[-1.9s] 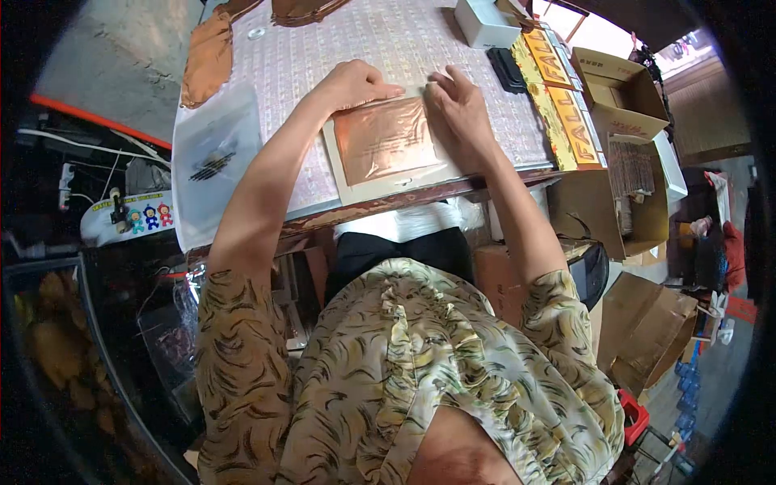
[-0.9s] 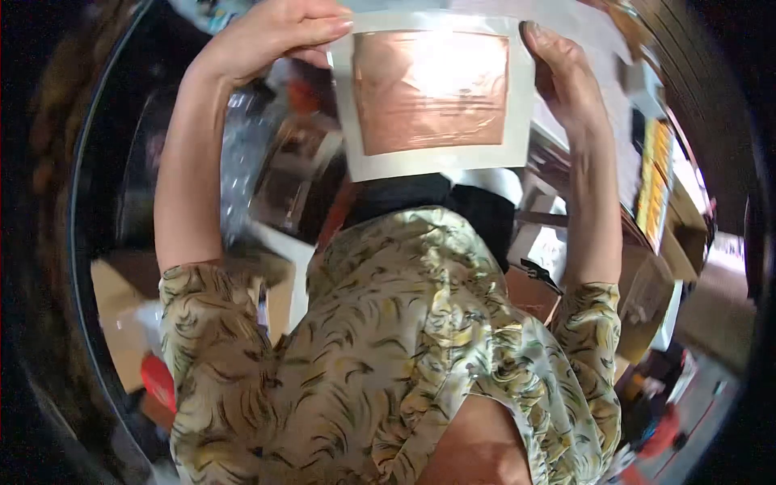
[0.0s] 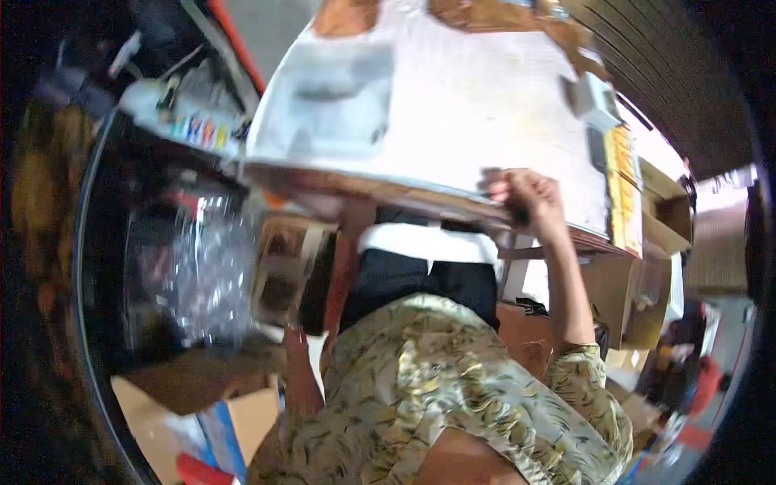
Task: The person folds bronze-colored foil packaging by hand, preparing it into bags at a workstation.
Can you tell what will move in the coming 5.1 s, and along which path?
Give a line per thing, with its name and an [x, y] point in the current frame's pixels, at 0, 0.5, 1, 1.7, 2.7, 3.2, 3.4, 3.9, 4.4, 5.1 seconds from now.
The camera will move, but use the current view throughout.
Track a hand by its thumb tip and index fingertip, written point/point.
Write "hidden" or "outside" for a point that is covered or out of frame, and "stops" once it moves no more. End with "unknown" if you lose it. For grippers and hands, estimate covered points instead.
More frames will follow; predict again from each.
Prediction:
bronze foil letter A balloon: [479, 12] [479, 12] [479, 6] outside outside outside outside [495, 45] [500, 76] [527, 82]
left hand: [291, 305]/[284, 302] [317, 84]/[322, 74] [456, 16]/[455, 10] [463, 1]/[455, 2] outside [473, 3]/[470, 2] [472, 13]/outside [486, 5]/outside outside [546, 67]/[524, 53]
right hand: [515, 173]/[500, 177] [524, 127]/[511, 129] [515, 65]/[510, 46] [469, 6]/[471, 0] outside outside [507, 3]/outside [521, 109]/[515, 99] [520, 163]/[508, 142] [522, 168]/[515, 146]

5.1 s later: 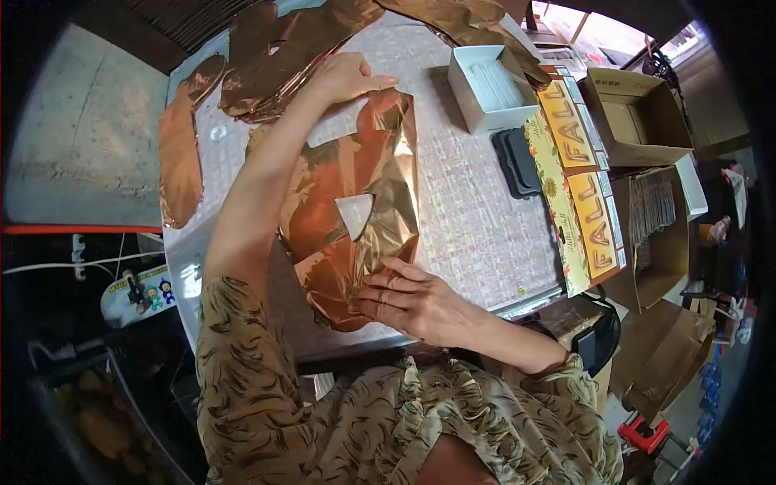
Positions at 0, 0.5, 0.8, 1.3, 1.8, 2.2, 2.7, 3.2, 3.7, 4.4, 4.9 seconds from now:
bronze foil letter A balloon: [346, 188] [384, 207] [365, 198] [328, 205] [272, 236] [254, 231] stops
bronze foil letter F balloon: [179, 145] [179, 145] [179, 145] [179, 145] [184, 147] [196, 144] [201, 145] [191, 137] [197, 145] [191, 142] [174, 106]
left hand: [393, 82]/[361, 74] [396, 64]/[404, 69] [306, 110]/[297, 90] [275, 170]/[252, 140] [173, 222]/[172, 212] [175, 214]/[172, 203] [181, 200]/[182, 195] [153, 197]/[152, 191] [182, 202]/[180, 199] [168, 184]/[174, 183] [177, 154]/[170, 140]
right hand: [386, 316]/[363, 302] [396, 334]/[361, 322] [387, 324]/[372, 310] [373, 254]/[364, 209] [313, 264]/[285, 222] [304, 287]/[280, 245] [193, 190]/[177, 175] [180, 172]/[189, 175] [181, 170]/[184, 173] [183, 171]/[182, 172] [158, 123]/[166, 119]

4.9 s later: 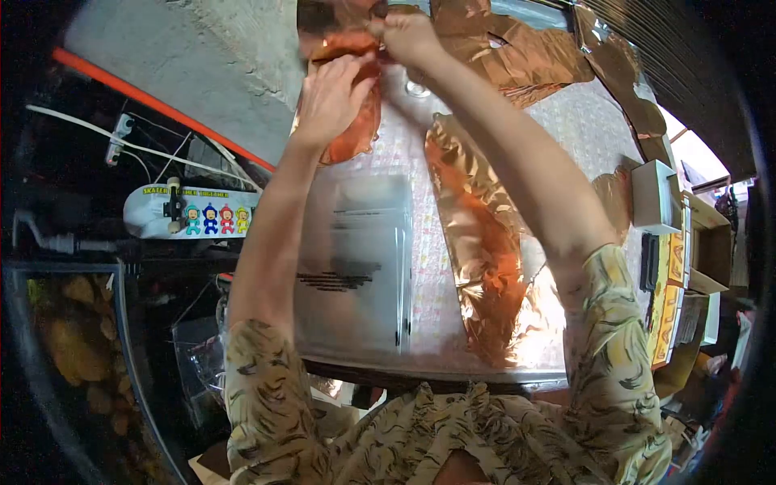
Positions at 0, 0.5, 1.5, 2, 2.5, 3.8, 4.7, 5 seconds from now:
bronze foil letter A balloon: [497, 242] [497, 242] [497, 242] [483, 293] [429, 164] stops
bronze foil letter F balloon: [339, 27] [528, 19] [562, 207] [544, 219] [537, 253] [516, 230] [515, 226] [524, 224]
left hand: [370, 79]/[367, 59] [416, 24]/[484, 70] [588, 114]/[593, 113] [486, 205]/[467, 166] [484, 203]/[457, 164] [514, 238]/[506, 212] stops

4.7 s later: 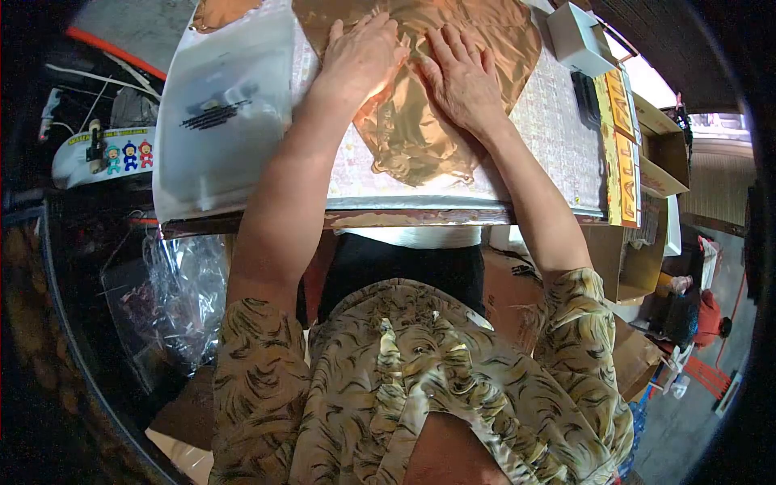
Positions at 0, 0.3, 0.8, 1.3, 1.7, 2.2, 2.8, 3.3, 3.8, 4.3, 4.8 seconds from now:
bronze foil letter L balloon: outside outside outside outside outside outside outside [511, 44] [444, 66] [458, 68] [447, 67]
left hand: [404, 51]/[390, 19] [404, 46]/[392, 22] [457, 1]/outside outside [564, 13]/[570, 11] outside outside outside [354, 53]/[350, 58] [369, 52]/[376, 39] [379, 59]/[379, 58]
right hand: [421, 62]/[435, 30] [423, 61]/[438, 29] [500, 34]/[500, 10] [599, 50]/[604, 27] [601, 45]/[600, 39] [638, 24]/[636, 17] unknown

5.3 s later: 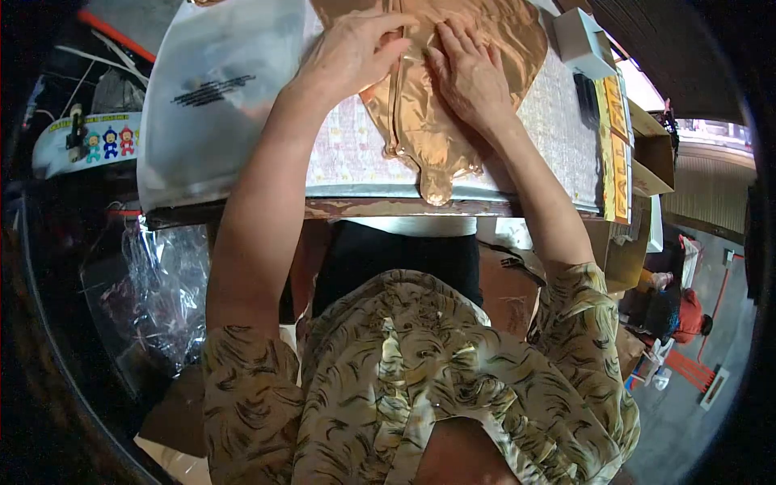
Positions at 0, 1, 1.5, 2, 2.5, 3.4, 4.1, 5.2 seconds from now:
bronze foil letter A balloon: [339, 12] [339, 12] [339, 12] [375, 7] [380, 15] outside [444, 13] [433, 32]
bronze foil letter L balloon: [455, 75] [457, 63] [456, 59] [463, 57] [462, 63] [474, 61] [477, 66] [475, 72]
left hand: [401, 54]/[403, 36] [406, 61]/[408, 33] [404, 61]/[404, 36] [341, 37]/[325, 38] [376, 5]/[349, 27] outside [397, 16]/outside [419, 65]/outside
right hand: [432, 52]/[443, 23] [425, 56]/[441, 27] [424, 65]/[440, 31] [421, 63]/[441, 29] [423, 64]/[441, 32] [423, 66]/[443, 32] [423, 65]/[434, 35] [417, 152]/[391, 120]

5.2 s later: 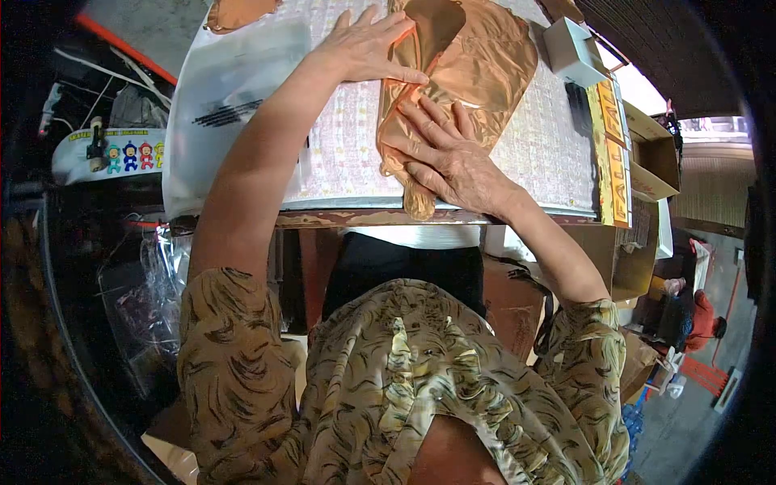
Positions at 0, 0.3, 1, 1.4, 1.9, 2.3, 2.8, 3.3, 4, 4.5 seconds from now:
bronze foil letter A balloon: [418, 58] [418, 60] [416, 64] [418, 55] [429, 46] [432, 47] [433, 54] [417, 72] [414, 80] [411, 84]
bronze foil letter L balloon: [461, 91] [461, 93] [458, 96] [462, 85] [473, 82] [475, 83] [473, 85] [462, 91] [453, 102] [451, 106]
left hand: [414, 87]/[408, 20] [416, 91]/[406, 20] [417, 91]/[407, 20] [424, 81]/[407, 16] [403, 56]/[411, 26] [413, 70]/[417, 31] [447, 36]/[453, 19] [451, 48]/[451, 20] stops
right hand: [412, 167]/[388, 140] [419, 159]/[408, 130] [412, 163]/[385, 133] [415, 171]/[388, 148] [418, 173]/[389, 148] [412, 151]/[392, 109] [412, 156]/[395, 115] [440, 150]/[420, 126] outside/[506, 6] [496, 61]/[486, 33]

